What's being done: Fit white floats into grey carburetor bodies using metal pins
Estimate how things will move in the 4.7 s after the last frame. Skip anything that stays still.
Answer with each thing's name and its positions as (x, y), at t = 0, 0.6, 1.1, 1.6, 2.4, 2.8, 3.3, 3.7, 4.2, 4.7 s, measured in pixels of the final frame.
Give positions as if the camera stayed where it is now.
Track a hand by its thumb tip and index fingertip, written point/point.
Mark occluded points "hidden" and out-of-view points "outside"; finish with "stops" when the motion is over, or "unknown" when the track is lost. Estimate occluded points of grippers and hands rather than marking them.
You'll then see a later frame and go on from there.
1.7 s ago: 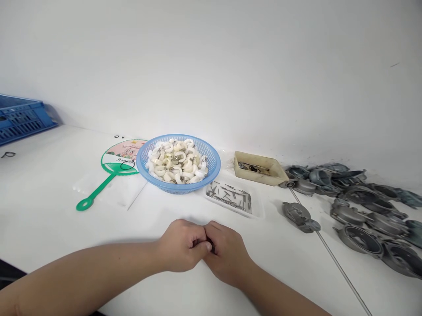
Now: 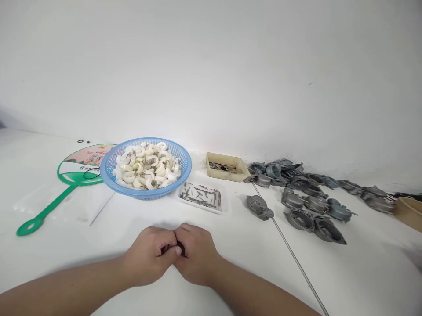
left hand: (173, 248)/(169, 256) (173, 247)/(168, 255) (173, 248)/(169, 256) (174, 248)/(169, 256) (175, 248)/(170, 256) (177, 250)/(177, 256) (177, 253)/(179, 257) (177, 254)/(176, 257) stops

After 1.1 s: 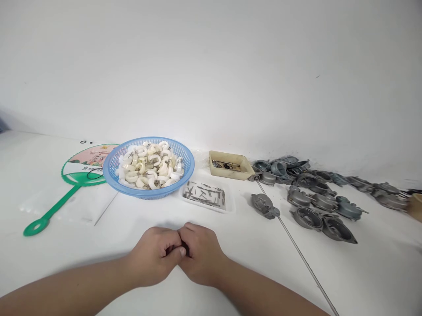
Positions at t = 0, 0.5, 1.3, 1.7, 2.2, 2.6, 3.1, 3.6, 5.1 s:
left hand: (177, 249)/(173, 257) (178, 249)/(173, 258) (179, 249)/(174, 257) (181, 251)/(181, 258) (181, 254)/(183, 258) (181, 255)/(181, 259) (181, 256)/(181, 257) (180, 256)/(179, 257) (179, 254)/(183, 252)
right hand: (179, 251)/(184, 250) (179, 253)/(185, 251) (180, 253)/(185, 250) (185, 255)/(186, 249) (185, 256)/(185, 249) (182, 258)/(186, 250) (181, 255)/(185, 249) (182, 257)/(185, 249) (188, 257)/(181, 243)

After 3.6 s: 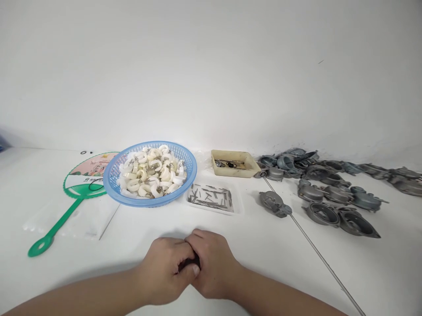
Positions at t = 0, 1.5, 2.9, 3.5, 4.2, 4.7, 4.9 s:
grey metal carburetor body: hidden hidden hidden hidden (37, 179) (48, 172) (39, 173)
left hand: (189, 268)/(188, 268) (187, 266)/(191, 263) (187, 266)/(192, 262) (189, 258)/(191, 257) (31, 194)/outside (51, 172)/(44, 171) (45, 172)/(39, 175)
right hand: (191, 269)/(193, 259) (198, 268)/(189, 253) (198, 268)/(187, 252) (196, 257)/(187, 247) unknown

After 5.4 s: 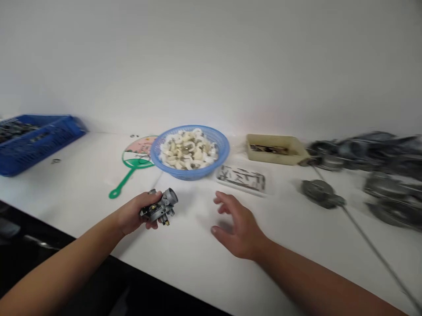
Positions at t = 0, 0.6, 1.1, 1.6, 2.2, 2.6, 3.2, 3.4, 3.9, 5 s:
grey metal carburetor body: (161, 207) (217, 216) (217, 214) (217, 211) (217, 210) stops
white plastic float: hidden hidden hidden hidden hidden hidden hidden hidden (209, 174) (214, 205)
left hand: (163, 192)/(164, 211) (203, 185)/(219, 225) (212, 197)/(209, 216) (209, 195)/(205, 213) (207, 189)/(200, 210) (178, 162)/(177, 175) (193, 152)/(194, 151) (191, 154)/(194, 152) (207, 172)/(207, 172) (217, 214)/(217, 196)
right hand: (217, 224)/(217, 192) (221, 226)/(223, 208) (218, 215)/(223, 214) (212, 224)/(218, 194) (217, 221)/(221, 194) (220, 222)/(220, 198) stops

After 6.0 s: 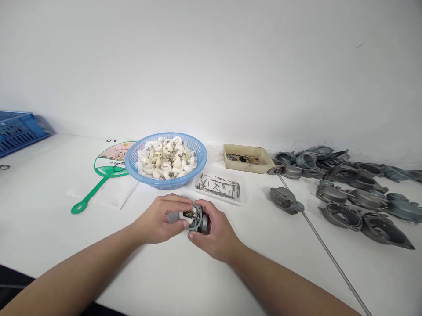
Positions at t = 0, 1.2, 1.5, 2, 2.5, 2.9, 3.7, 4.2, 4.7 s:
left hand: (187, 221)/(197, 210) (190, 224)/(192, 204) (190, 225)/(190, 200) stops
right hand: (191, 233)/(192, 206) (191, 233)/(192, 207) (191, 233)/(191, 205) (191, 232)/(192, 202) (190, 230)/(192, 201) (193, 231)/(200, 199) (211, 184)/(205, 179) (212, 184)/(206, 182) (222, 179)/(216, 176)

